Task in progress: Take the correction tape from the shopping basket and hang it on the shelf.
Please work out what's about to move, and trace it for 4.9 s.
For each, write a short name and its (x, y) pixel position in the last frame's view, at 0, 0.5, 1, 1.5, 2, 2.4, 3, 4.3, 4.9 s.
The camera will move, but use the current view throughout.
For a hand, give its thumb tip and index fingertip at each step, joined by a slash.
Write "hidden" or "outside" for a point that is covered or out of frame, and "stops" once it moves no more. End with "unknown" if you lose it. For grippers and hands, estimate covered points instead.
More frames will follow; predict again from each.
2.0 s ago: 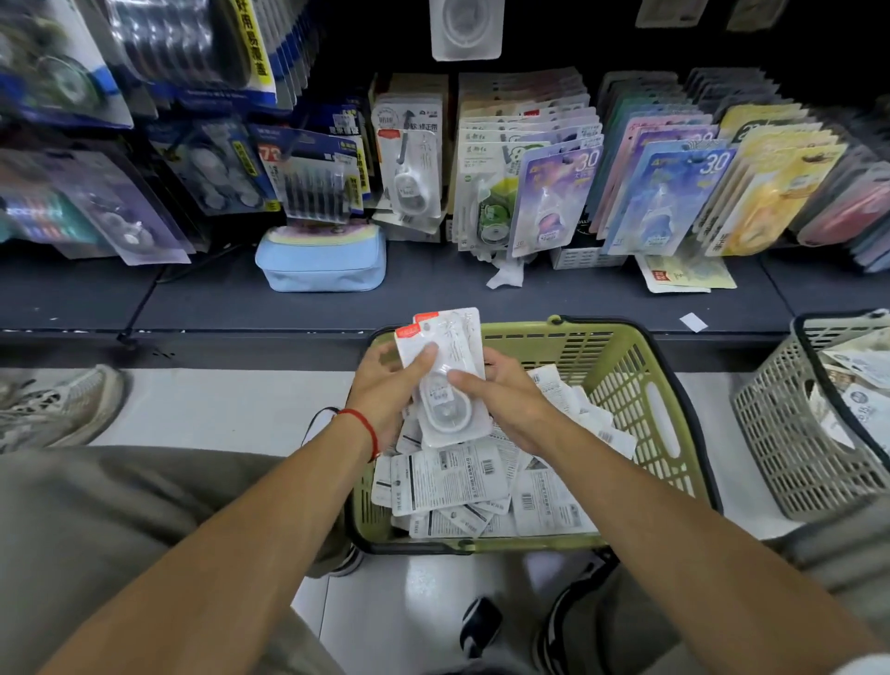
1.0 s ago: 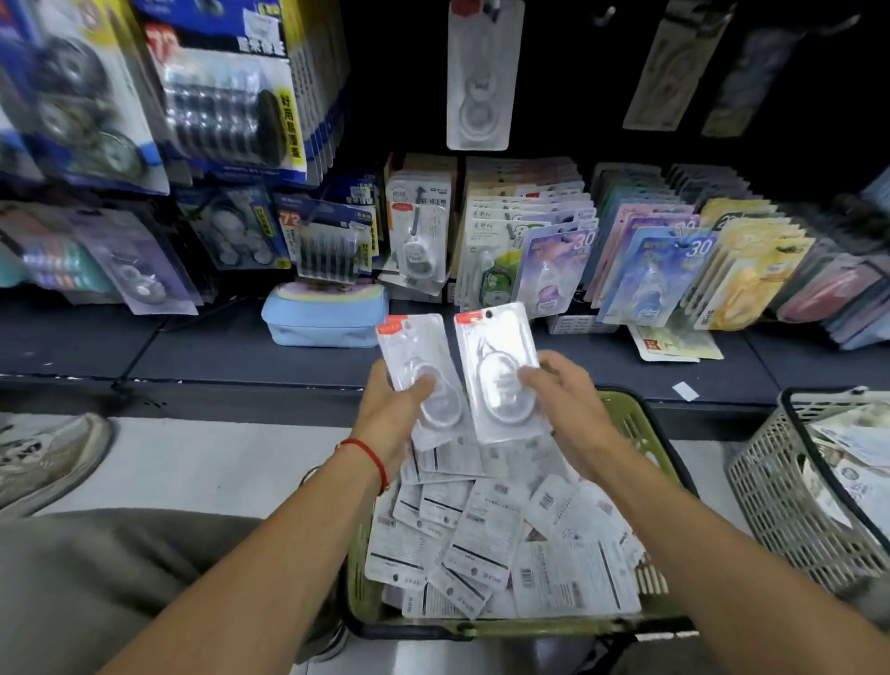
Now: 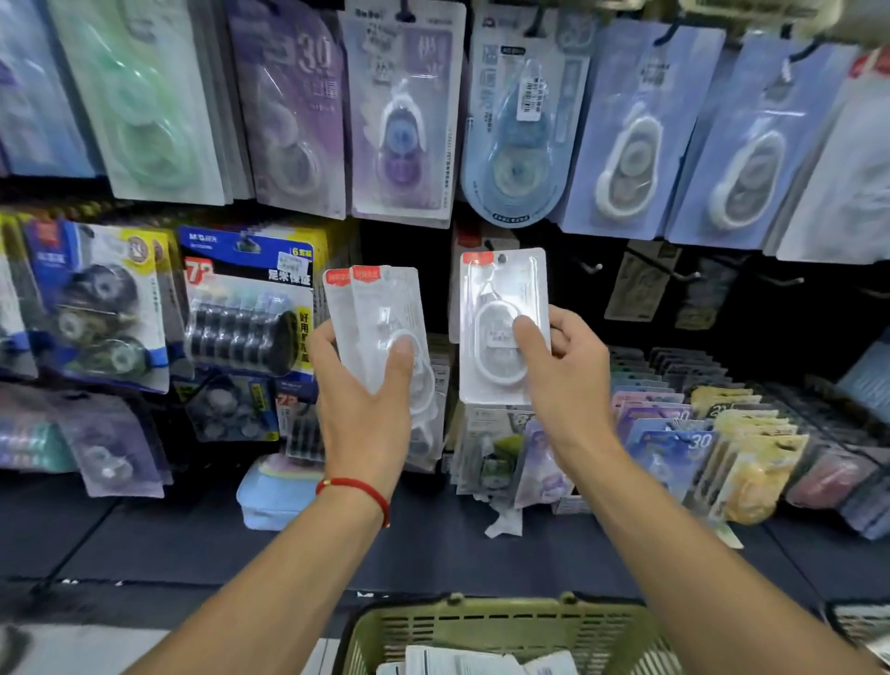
white correction tape pack: (502, 327) (493, 296) hidden hidden hidden hidden hidden hidden hidden
white correction tape pack: (394, 341) (443, 365) (500, 325) (496, 321) hidden hidden hidden hidden hidden
white correction tape pack: (345, 334) (389, 353) (399, 354) (408, 342) (495, 337) (499, 331) (482, 296) (481, 316) (481, 316)
left hand: (405, 336)/(356, 318) (456, 357)/(402, 333) (415, 377)/(382, 330) (414, 364)/(375, 318) (481, 382)/(458, 317) (453, 392)/(439, 327) (297, 438)/(290, 360) outside (486, 622)/(486, 628)
right hand: (523, 316)/(523, 308) (464, 382)/(462, 369) (514, 335)/(535, 321) (516, 355)/(546, 333) (513, 347)/(522, 329) (520, 332)/(521, 320) (463, 351)/(458, 307) outside outside

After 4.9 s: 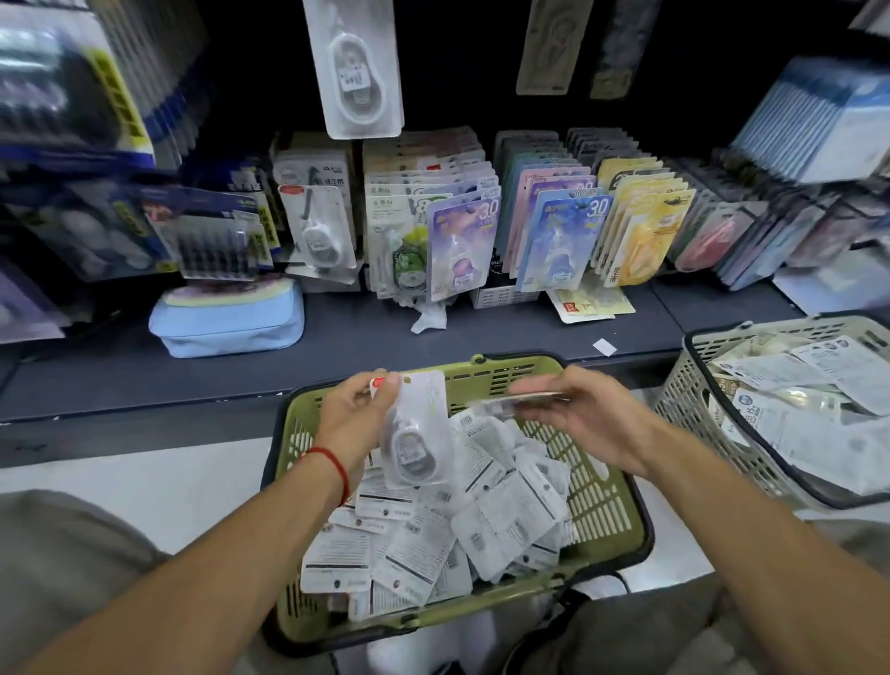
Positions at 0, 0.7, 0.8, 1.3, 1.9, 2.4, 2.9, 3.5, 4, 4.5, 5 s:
white correction tape pack: hidden hidden hidden (492, 468) (490, 324) (389, 200) (347, 38) (343, 39) outside hidden hidden
white correction tape pack: (515, 404) (452, 436) (437, 440) (414, 441) (416, 325) (341, 169) (250, 80) (213, 69) (301, 89) (343, 52) outside
white correction tape pack: (414, 429) (417, 431) (403, 438) (382, 454) (390, 308) (327, 171) (232, 96) (192, 84) (248, 132) (239, 133) (324, 129)
left hand: (397, 374)/(400, 381) (460, 437)/(444, 401) (444, 447)/(426, 405) (421, 437)/(404, 401) (420, 315)/(413, 276) (389, 192)/(359, 144) (288, 92)/(207, 28) (257, 95)/(163, 38) (275, 94)/(246, 93) (231, 110)/(188, 82) (313, 131)/(273, 72)
right hand: (543, 390)/(512, 397) (470, 406)/(476, 422) (482, 422)/(487, 427) (530, 449)/(527, 450) (474, 247)/(483, 252) (407, 100)/(435, 109) (355, 24)/(367, 29) (349, 34)/(383, 39) (325, 88)/(337, 61) (359, 31)/(370, 1) (323, 99)/(332, 74)

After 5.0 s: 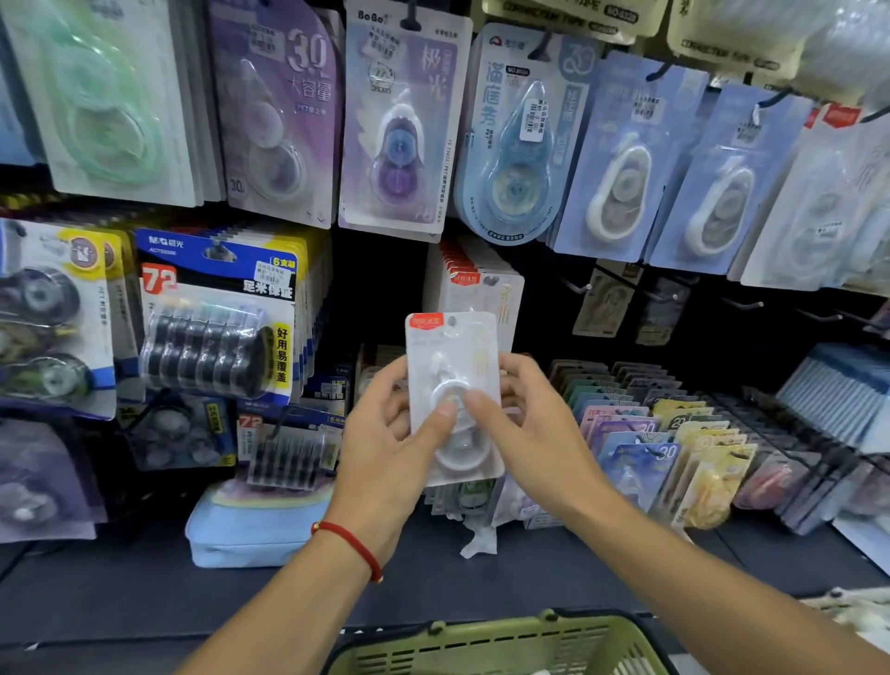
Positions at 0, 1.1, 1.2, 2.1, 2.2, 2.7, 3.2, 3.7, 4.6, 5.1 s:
green shopping basket: (498, 649) (498, 649) (498, 649) outside outside outside outside stops
white correction tape pack: (455, 398) (488, 339) (477, 355) stops
white correction tape pack: hidden hidden hidden hidden hidden hidden hidden outside outside (510, 674)
white correction tape pack: hidden hidden hidden hidden hidden outside (583, 651) (544, 673) outside (465, 662)
white correction tape pack: hidden hidden hidden hidden hidden hidden outside outside outside (453, 662)
left hand: (454, 410)/(429, 359) (453, 454)/(454, 393) (444, 477)/(452, 435) outside outside outside/(470, 669) outside/(475, 621) (562, 665)/(549, 648) outside (501, 654)/(482, 630)
right hand: (471, 388)/(475, 362) (498, 419)/(487, 352) (531, 456)/(518, 414) outside/(764, 631) outside/(785, 632) outside/(553, 667) (599, 632)/(596, 649) outside/(587, 667) (605, 629)/(601, 639) outside

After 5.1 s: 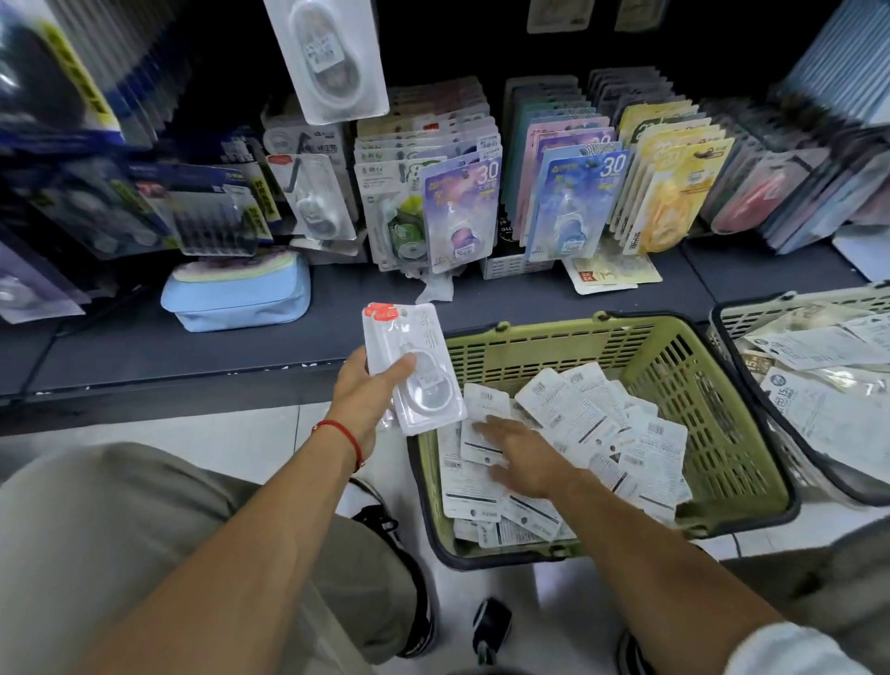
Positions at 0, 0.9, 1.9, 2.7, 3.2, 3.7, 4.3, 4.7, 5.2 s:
white correction tape pack: (485, 423) (573, 197) outside outside outside hidden hidden hidden hidden
white correction tape pack: (420, 369) (496, 171) outside outside outside outside hidden hidden hidden
white correction tape pack: (382, 365) (467, 161) outside outside outside outside outside outside hidden
white correction tape pack: (371, 365) (453, 135) outside outside outside outside outside outside outside
left hand: (411, 356)/(401, 344) (542, 172)/(499, 141) outside outside outside outside (324, 19)/outside (409, 47)/outside (401, 60)/outside
right hand: (487, 468)/(477, 421) (587, 36)/(600, 49) outside outside outside outside outside outside (461, 0)/outside

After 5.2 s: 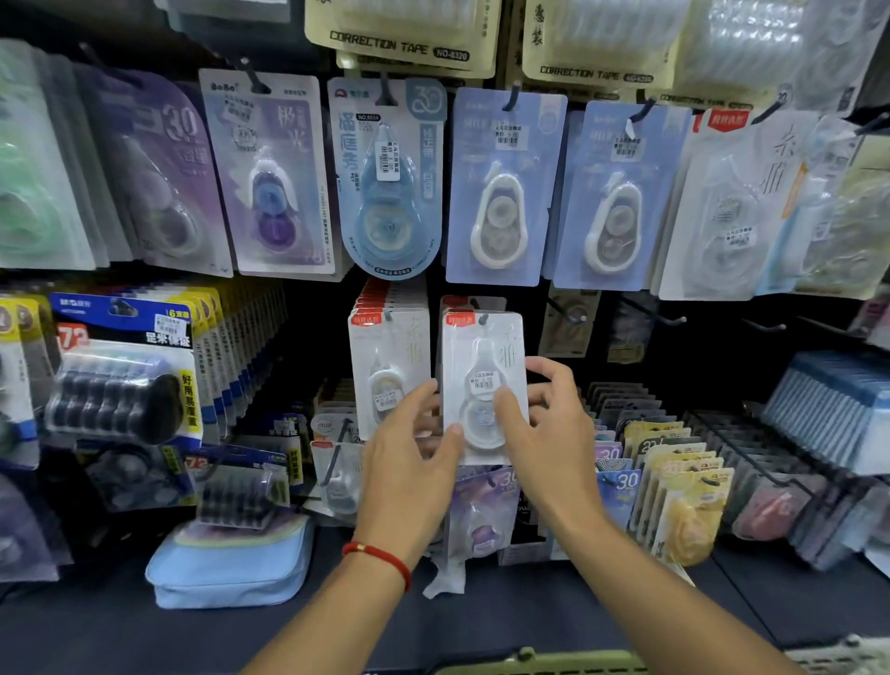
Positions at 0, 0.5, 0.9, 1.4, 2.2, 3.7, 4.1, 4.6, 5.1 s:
white correction tape pack: (484, 387) (467, 330) (466, 328) (474, 365) stops
left hand: (453, 423)/(438, 375) (393, 463)/(400, 373) (392, 464)/(402, 379) outside outside outside outside outside outside
right hand: (502, 387)/(521, 362) (466, 403)/(457, 347) (482, 409)/(468, 360) outside outside outside outside outside outside

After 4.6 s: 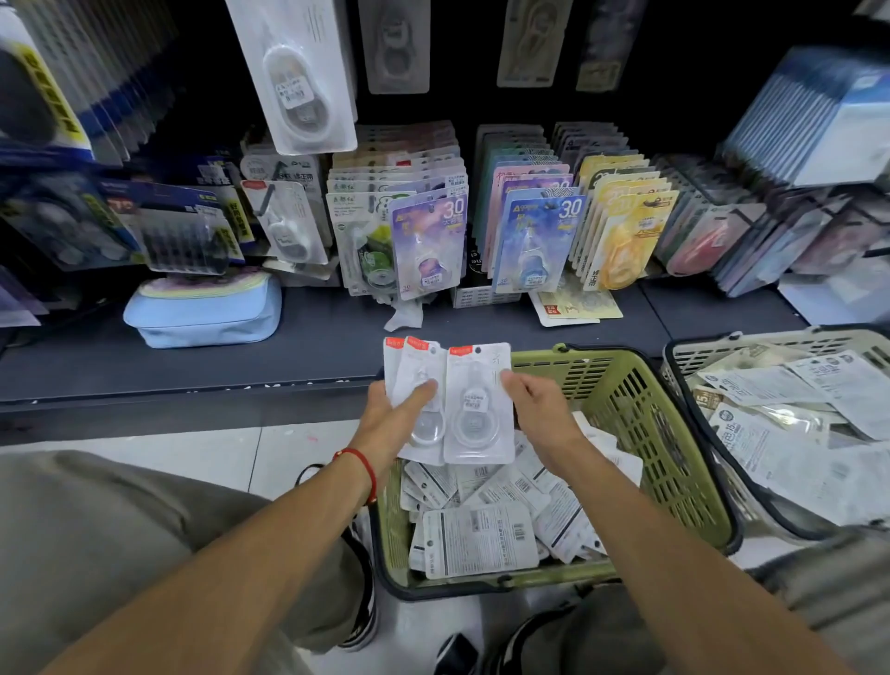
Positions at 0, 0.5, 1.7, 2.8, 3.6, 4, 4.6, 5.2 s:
white correction tape pack: hidden hidden (518, 299) (403, 60) outside outside hidden hidden
white correction tape pack: (478, 404) (483, 397) (468, 268) (221, 7) (394, 21) (395, 24) outside hidden
white correction tape pack: (421, 401) (424, 394) (452, 246) outside (248, 35) (246, 23) (371, 66) (402, 47)
white correction tape pack: (394, 373) (397, 373) (435, 229) outside outside outside (264, 6) (274, 25)
left hand: (435, 380)/(408, 380) (439, 382)/(418, 377) (500, 284)/(463, 241) (253, 6)/outside outside outside (324, 6)/(298, 12) (280, 38)/(240, 3)
right hand: (501, 374)/(500, 405) (507, 364)/(509, 400) (526, 218)/(544, 234) (407, 60)/(422, 55) (414, 40)/(432, 35) (413, 24)/(431, 35) (405, 65)/(396, 80) (429, 73)/(448, 78)

